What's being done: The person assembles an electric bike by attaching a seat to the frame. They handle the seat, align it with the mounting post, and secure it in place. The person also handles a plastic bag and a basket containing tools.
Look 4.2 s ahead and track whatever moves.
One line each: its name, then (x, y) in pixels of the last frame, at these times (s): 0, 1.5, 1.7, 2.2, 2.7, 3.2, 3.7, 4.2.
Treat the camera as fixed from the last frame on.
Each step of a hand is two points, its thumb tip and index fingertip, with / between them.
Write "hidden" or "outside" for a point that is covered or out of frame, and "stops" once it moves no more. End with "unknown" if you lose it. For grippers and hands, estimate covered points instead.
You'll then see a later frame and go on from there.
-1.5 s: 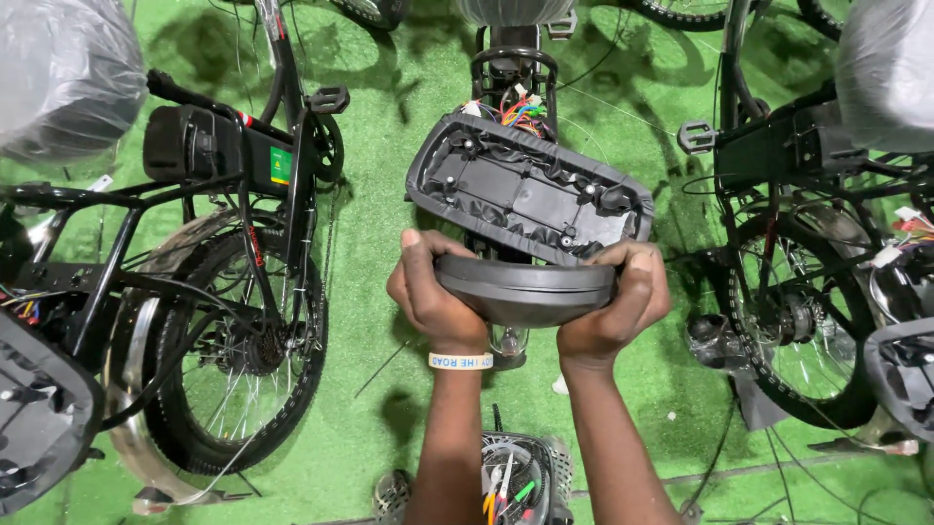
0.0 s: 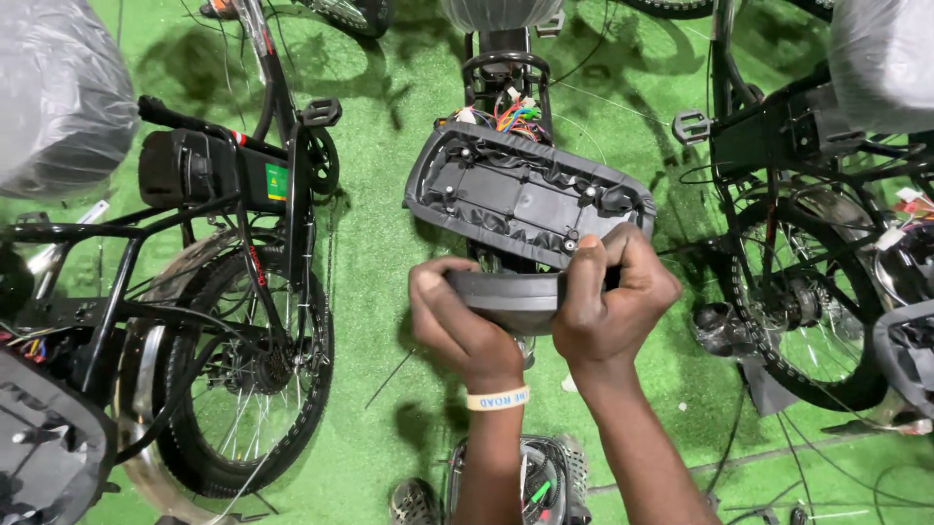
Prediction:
black padded seat backrest: (518, 299) (426, 212) hidden hidden hidden hidden hidden hidden
black wire basket of tools: (525, 486) (517, 489) (515, 497) (554, 517) outside outside outside (916, 512)
left hand: (441, 269)/(483, 285) (468, 519)/outside (474, 493)/(458, 494) (533, 502)/(509, 496) outside outside (896, 512)/(877, 508) (909, 476)/(893, 481)
right hand: (592, 233)/(599, 292) (558, 523)/outside (562, 501)/(577, 511) (603, 515)/outside outside outside outside outside

